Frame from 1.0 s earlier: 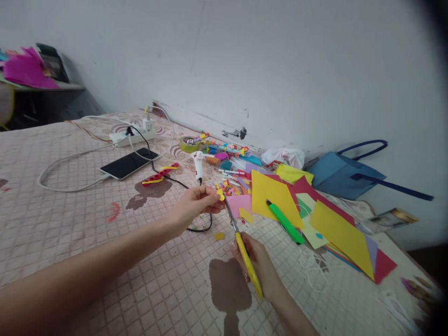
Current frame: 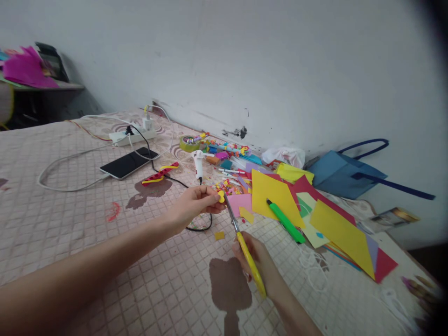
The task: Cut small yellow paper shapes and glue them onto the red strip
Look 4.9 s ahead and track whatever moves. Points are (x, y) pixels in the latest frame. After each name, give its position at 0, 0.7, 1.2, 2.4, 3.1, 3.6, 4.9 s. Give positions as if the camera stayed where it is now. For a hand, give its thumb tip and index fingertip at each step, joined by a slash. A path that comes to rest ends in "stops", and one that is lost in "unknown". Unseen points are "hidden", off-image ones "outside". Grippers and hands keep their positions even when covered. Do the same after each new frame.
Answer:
scissors with yellow and red handles: (240, 237) (240, 237) (240, 237) (237, 240) (238, 240) (243, 234) (258, 225)
small yellow paper piece: (221, 197) (219, 194) (219, 194) (213, 199) (212, 200) (217, 204) (236, 233)
left hand: (223, 196)/(218, 200) (221, 194)/(216, 196) (221, 193)/(216, 198) (215, 198)/(210, 199) (215, 199)/(210, 199) (219, 202)/(214, 204) (241, 241)/(232, 240)
right hand: (229, 245)/(239, 254) (228, 243)/(238, 252) (229, 245)/(239, 253) (229, 246)/(235, 257) (227, 251)/(237, 259) (237, 238)/(237, 251) (240, 237)/(244, 233)

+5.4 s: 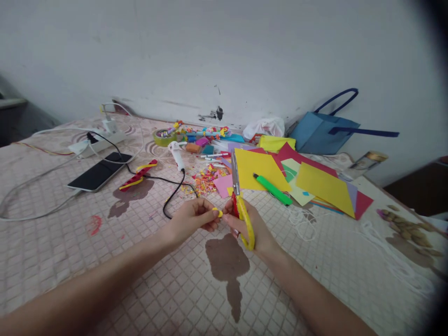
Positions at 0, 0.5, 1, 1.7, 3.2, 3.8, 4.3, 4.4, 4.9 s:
scissors with yellow and red handles: (239, 200) (228, 213) (222, 217) (222, 217) (230, 207) (245, 196) (237, 203) (236, 203) (244, 196)
small yellow paper piece: (218, 213) (193, 185) (188, 181) (188, 182) (198, 188) (220, 211) (222, 215) stops
left hand: (223, 213)/(216, 216) (202, 185)/(197, 190) (198, 181)/(194, 188) (196, 181)/(194, 187) (203, 187)/(198, 193) (220, 211)/(217, 218) (223, 212)/(219, 217) (222, 213)/(218, 218) (222, 221)/(220, 215)
right hand: (222, 215)/(227, 211) (218, 217)/(223, 227) (213, 225)/(223, 233) (212, 225)/(224, 232) (224, 212)/(223, 224) (226, 211)/(229, 208) (220, 214)/(230, 208) (218, 215)/(229, 209) (226, 209)/(231, 207)

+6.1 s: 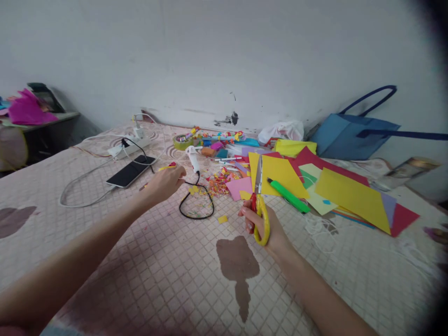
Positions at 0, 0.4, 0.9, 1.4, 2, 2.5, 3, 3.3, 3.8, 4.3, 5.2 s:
scissors with yellow and red handles: (258, 197) (254, 199) (252, 199) (249, 201) (249, 202) (251, 202) (248, 203) (248, 203) (248, 204) (256, 200) (238, 214)
small yellow paper piece: (223, 219) (223, 217) (231, 219) (230, 221) (231, 222) (230, 219) (231, 216) (229, 218) (230, 216) (227, 203) (218, 181)
left hand: (185, 179)/(187, 178) (225, 219)/(223, 216) (233, 216)/(227, 219) (232, 214)/(228, 217) (233, 219)/(228, 225) (234, 224)/(228, 231) (233, 220)/(227, 226) (233, 222)/(227, 228) (230, 216)/(225, 223) (229, 200)/(223, 206) (217, 181)/(215, 187)
right hand: (242, 208)/(245, 208) (238, 209)/(243, 209) (236, 210)/(240, 212) (232, 214)/(238, 214) (231, 214)/(238, 213) (232, 215)/(239, 210) (231, 216)/(238, 212) (230, 215)/(237, 211) (231, 214)/(237, 211) (240, 205)/(243, 208) (228, 217)/(232, 231)

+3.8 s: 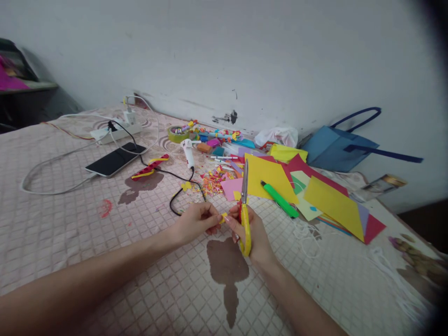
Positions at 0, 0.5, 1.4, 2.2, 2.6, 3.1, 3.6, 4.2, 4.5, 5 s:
scissors with yellow and red handles: (244, 206) (253, 203) (233, 217) (237, 215) (245, 208) (247, 214) (243, 210) (236, 221) stops
small yellow paper piece: (224, 217) (223, 203) (215, 180) (218, 189) (220, 204) (223, 221) (217, 202) (209, 191) stops
left hand: (225, 218)/(219, 224) (226, 201)/(219, 207) (216, 181)/(213, 186) (222, 189)/(215, 193) (224, 203)/(217, 206) (228, 221)/(221, 222) (222, 200)/(216, 204) (212, 190)/(207, 193) stops
right hand: (226, 216)/(232, 213) (236, 207)/(238, 210) (223, 219)/(225, 233) (230, 217)/(225, 229) (234, 214)/(233, 220) (227, 222)/(233, 217) (232, 216)/(233, 222) (226, 228)/(235, 237) stops

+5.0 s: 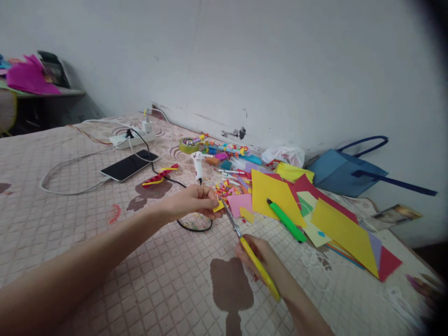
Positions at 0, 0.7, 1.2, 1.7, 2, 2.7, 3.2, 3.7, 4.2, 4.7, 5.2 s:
small yellow paper piece: (218, 206) (219, 204) (226, 202) (224, 201) stops
right hand: (233, 248)/(241, 258) (235, 242)/(243, 257) (234, 237)/(239, 251) (230, 242)/(237, 252) stops

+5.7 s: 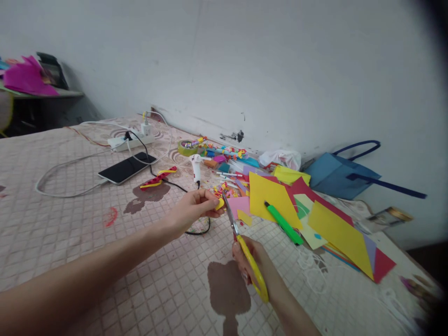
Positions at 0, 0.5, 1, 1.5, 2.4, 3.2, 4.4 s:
scissors with yellow and red handles: (239, 238) (247, 233) (238, 238) (241, 237) stops
small yellow paper piece: (220, 203) (222, 208) (228, 215) (223, 208) (221, 205) stops
left hand: (223, 201)/(217, 206) (225, 206)/(220, 209) (229, 214)/(223, 218) (226, 207)/(219, 213) (224, 202)/(219, 208) stops
right hand: (229, 242)/(237, 257) (246, 234)/(232, 247) (233, 241)/(229, 255) (240, 242)/(231, 257) (232, 250)/(241, 258) (233, 254)/(239, 260) (231, 248)/(241, 258)

